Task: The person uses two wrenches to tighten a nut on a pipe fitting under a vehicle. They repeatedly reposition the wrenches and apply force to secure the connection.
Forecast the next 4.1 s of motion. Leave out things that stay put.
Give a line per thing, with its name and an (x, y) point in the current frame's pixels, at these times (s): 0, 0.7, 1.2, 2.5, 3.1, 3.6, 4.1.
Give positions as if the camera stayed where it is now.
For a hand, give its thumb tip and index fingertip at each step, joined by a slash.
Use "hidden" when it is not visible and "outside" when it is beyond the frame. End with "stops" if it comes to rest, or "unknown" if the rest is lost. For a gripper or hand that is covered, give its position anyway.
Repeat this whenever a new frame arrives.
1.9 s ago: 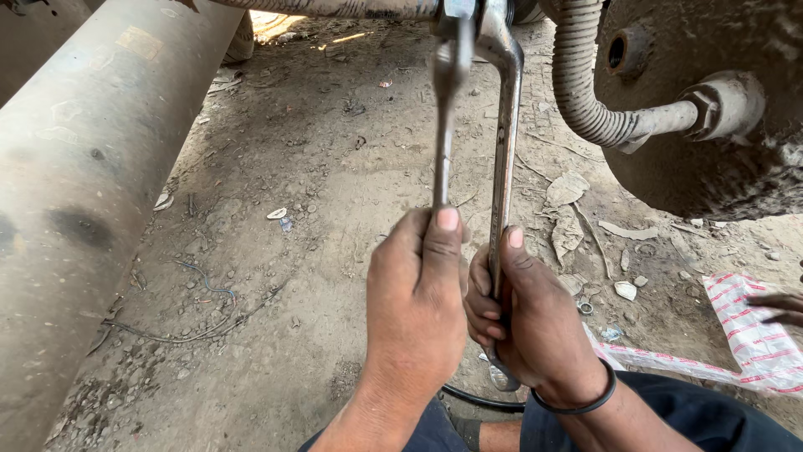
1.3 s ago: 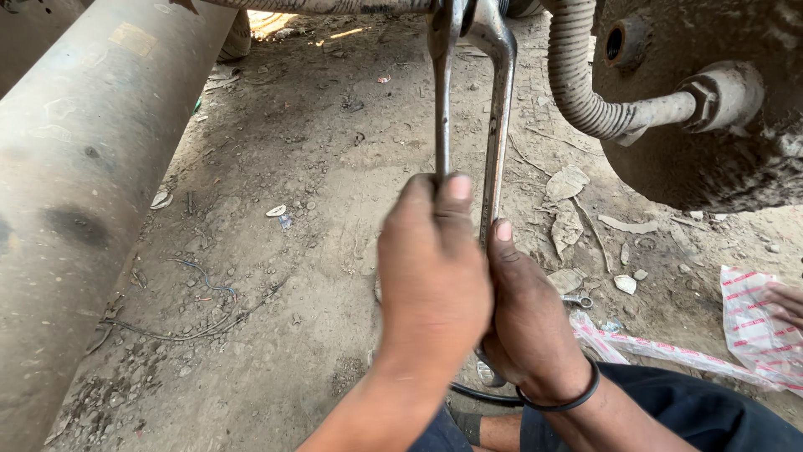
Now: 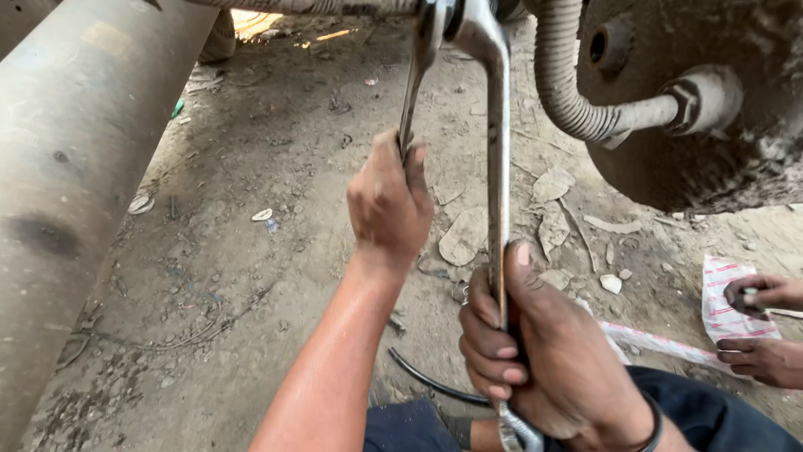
large open-end wrench: (409, 107) (430, 150) (443, 137) (433, 101) (397, 121) (431, 149) (442, 143)
offset ring wrench: (499, 213) (490, 193) (491, 152) (511, 201) (506, 209) (497, 198) (497, 198)
left hand: (418, 151)/(405, 144) (457, 198)/(462, 228) (473, 168)/(494, 203) (441, 146)/(432, 135) (408, 157)/(411, 149) (453, 183)/(466, 223) (465, 189)/(490, 218)
right hand: (531, 245)/(499, 319) (513, 226)/(477, 281) (503, 226)/(464, 269) (538, 215)/(516, 297) (534, 233)/(512, 306) (521, 227)/(490, 288) (518, 231)/(474, 280)

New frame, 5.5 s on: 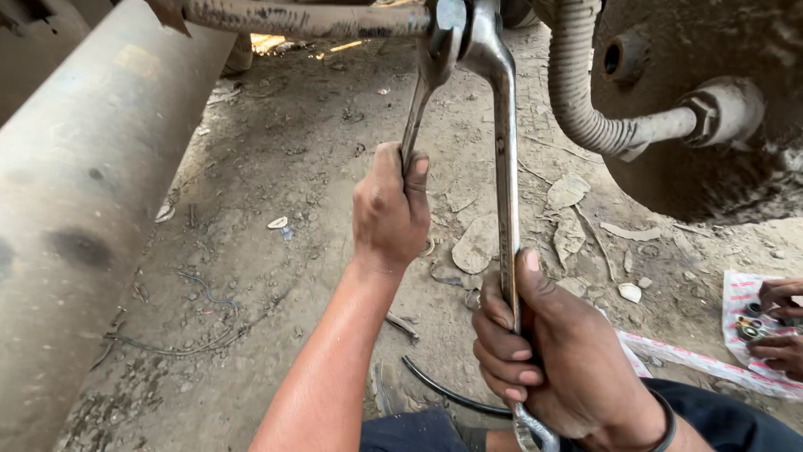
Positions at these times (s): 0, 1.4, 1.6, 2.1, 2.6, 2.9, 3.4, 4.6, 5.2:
large open-end wrench: (413, 126) (440, 163) (453, 182) (439, 142) (450, 153) (453, 140) (442, 124) (417, 192) (447, 175)
offset ring wrench: (508, 220) (495, 173) (488, 161) (483, 149) (481, 157) (489, 153) (502, 179) (494, 170) (478, 160)
left hand: (423, 159)/(414, 164) (460, 225)/(470, 267) (484, 213)/(500, 253) (467, 191)/(479, 221) (488, 205)/(488, 228) (484, 217)/(472, 213) (465, 175)/(449, 178) (429, 231)/(442, 256) (483, 209)/(491, 267)
right hand: (538, 250)/(507, 319) (498, 228)/(463, 286) (447, 227)/(445, 245) (472, 205)/(442, 239) (464, 226)/(437, 233) (449, 237)/(443, 238) (523, 219)/(496, 281) (502, 213)/(469, 255) (468, 205)/(451, 233)

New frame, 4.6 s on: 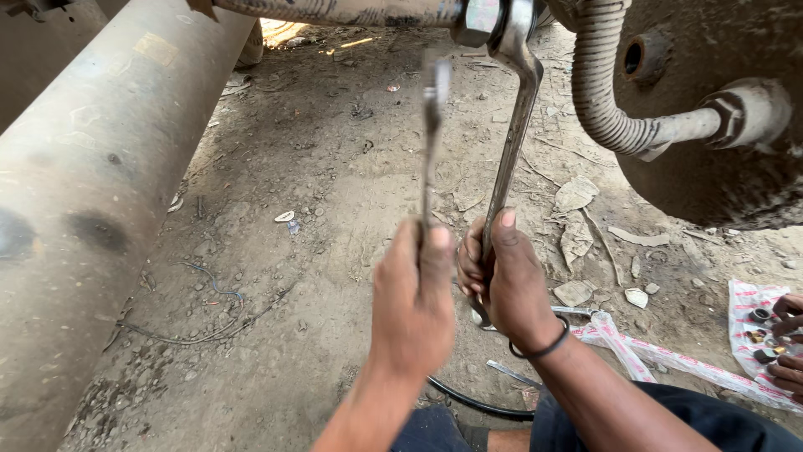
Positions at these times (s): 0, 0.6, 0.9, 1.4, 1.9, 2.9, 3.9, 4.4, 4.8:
large open-end wrench: (429, 188) (462, 172) (488, 192) (452, 137) (457, 138) (450, 133) (410, 175) (451, 189) (462, 156)
offset ring wrench: (506, 169) (489, 159) (503, 128) (493, 146) (496, 154) (498, 173) (497, 177) (497, 173) (501, 159)
left hand: (440, 228)/(451, 254) (497, 207)/(502, 265) (538, 193)/(545, 261) (478, 174)/(484, 206) (477, 182)/(480, 212) (472, 175)/(450, 184) (422, 199)/(422, 221) (469, 200)/(485, 246) (490, 172)/(503, 215)
right hand: (513, 212)/(477, 254) (478, 204)/(459, 231) (525, 225)/(485, 245) (464, 207)/(444, 237) (451, 229)/(454, 250) (493, 241)/(458, 273) (488, 240)/(464, 283) (472, 242)/(461, 282) (469, 247)/(460, 275)

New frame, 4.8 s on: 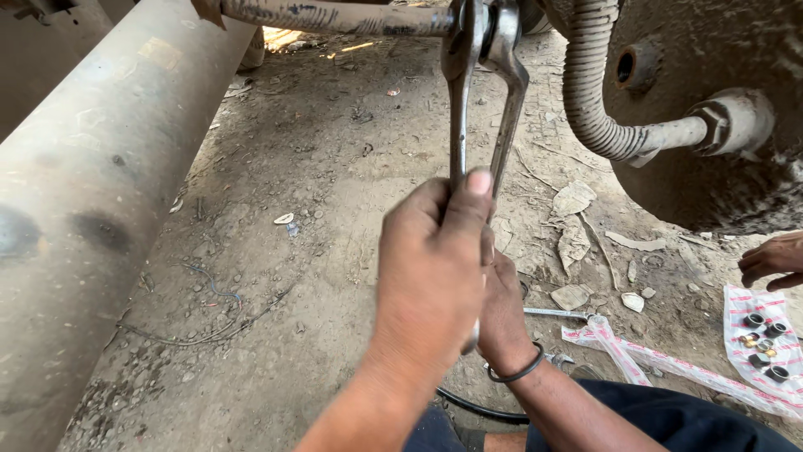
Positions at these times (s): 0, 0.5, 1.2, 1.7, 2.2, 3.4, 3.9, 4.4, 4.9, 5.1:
large open-end wrench: (459, 161) (464, 169) (454, 159) (457, 158) (459, 140) (422, 180) (419, 199) (413, 263) (419, 311) (422, 314)
offset ring wrench: (498, 163) (489, 173) (479, 173) (478, 182) (497, 180) (498, 172) (503, 198) (483, 295) (484, 342) (484, 342)
smaller open-end wrench: (556, 360) (556, 360) (556, 360) (556, 360) (556, 360) (556, 360) (556, 360) (556, 360) (492, 318) (502, 327)
left hand: (486, 177)/(499, 219) (497, 234)/(502, 244) (480, 225)/(473, 237) (485, 221)/(476, 228) (481, 197)/(466, 211) (439, 203)/(438, 225) (439, 231)/(437, 251) (430, 285)/(427, 302) (434, 327)/(433, 343) (436, 332)/(436, 349)
right hand: (467, 250)/(458, 277) (475, 273)/(445, 274) (454, 261)/(434, 254) (453, 259)/(430, 259) (487, 252)/(463, 274) (496, 238)/(463, 274) (505, 228)/(472, 265) (489, 316)/(509, 327) (486, 349)/(503, 353) (526, 339)/(531, 336)

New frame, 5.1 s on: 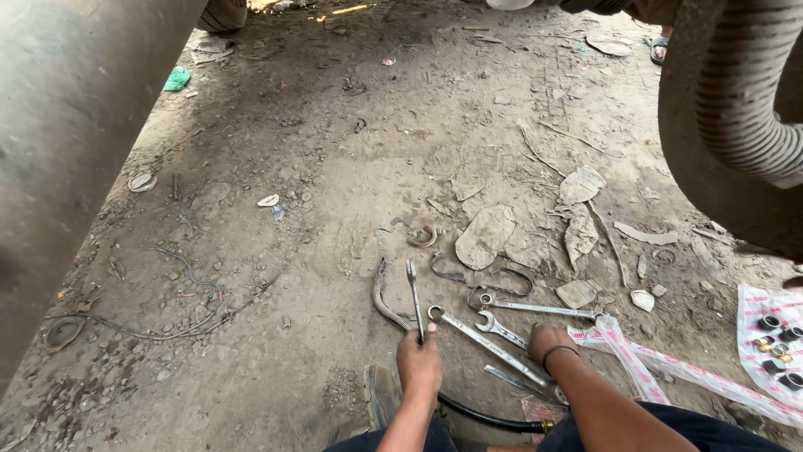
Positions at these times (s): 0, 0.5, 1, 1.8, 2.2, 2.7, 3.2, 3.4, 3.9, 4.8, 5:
large open-end wrench: (417, 305) (430, 311) (423, 310) (421, 304) (440, 314) (446, 343) (457, 403) stops
smaller open-end wrench: (512, 336) (502, 299) (576, 256) (538, 188) (503, 232) (484, 341) (505, 406) stops
metal pipe with hex nut fitting: outside outside outside outside outside outside outside (516, 32) (523, 73) (531, 97) (541, 91)
left hand: (432, 326)/(432, 344) (443, 332)/(436, 346) (437, 334)/(433, 343) (437, 324)/(438, 338) (453, 335)/(449, 348) (462, 326)/(435, 312) outside outside (572, 122)/(531, 47) (568, 121)/(526, 68) (580, 112)/(530, 57)
right hand: (526, 333)/(530, 329) (504, 308)/(515, 294) (490, 224)/(464, 234) (522, 157)/(458, 189) (474, 229)/(483, 267) (467, 323)/(487, 316) (641, 41)/outside (650, 84)/(573, 69) outside/(576, 3) outside outside

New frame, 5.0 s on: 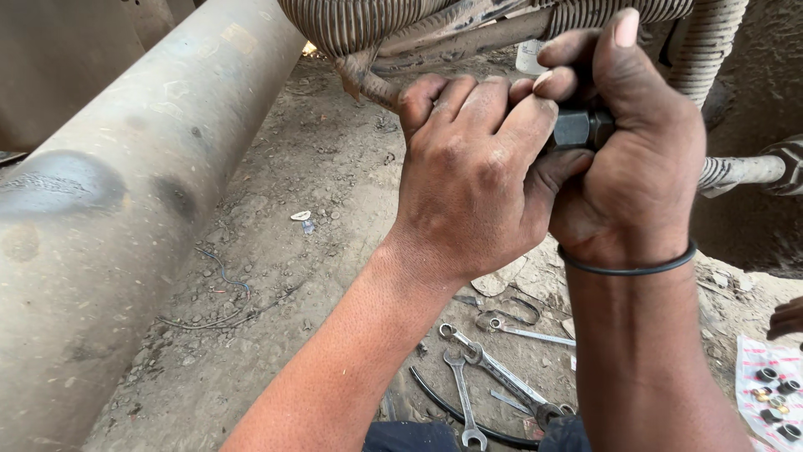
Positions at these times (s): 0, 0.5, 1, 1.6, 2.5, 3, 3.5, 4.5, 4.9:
large open-end wrench: (464, 398) (464, 398) (464, 398) (464, 398) (463, 328) (662, 162) (605, 170) (578, 172) (574, 174)
smaller open-end wrench: (509, 383) (509, 383) (509, 383) (507, 380) (520, 264) (648, 133) (589, 136) (544, 125) (547, 123)
metal pipe with hex nut fitting: (556, 127) (571, 98) (508, 68) (489, 59) (458, 45) stops
left hand: (581, 144)/(550, 107) (609, 112)/(566, 54) (535, 87)/(545, 39) (481, 330)/(459, 313) (460, 342)/(441, 332) (454, 298)/(440, 254) (492, 281)/(482, 225) (542, 247)/(533, 206) (566, 232)/(551, 199)
right hand: (645, 19)/(572, 52) outside/(594, 23) (466, 281)/(462, 302) (512, 396)/(513, 387) (489, 294)/(489, 296) (474, 207)/(463, 217) (475, 182)/(469, 203) (491, 118)/(491, 134) (488, 120)/(486, 135)

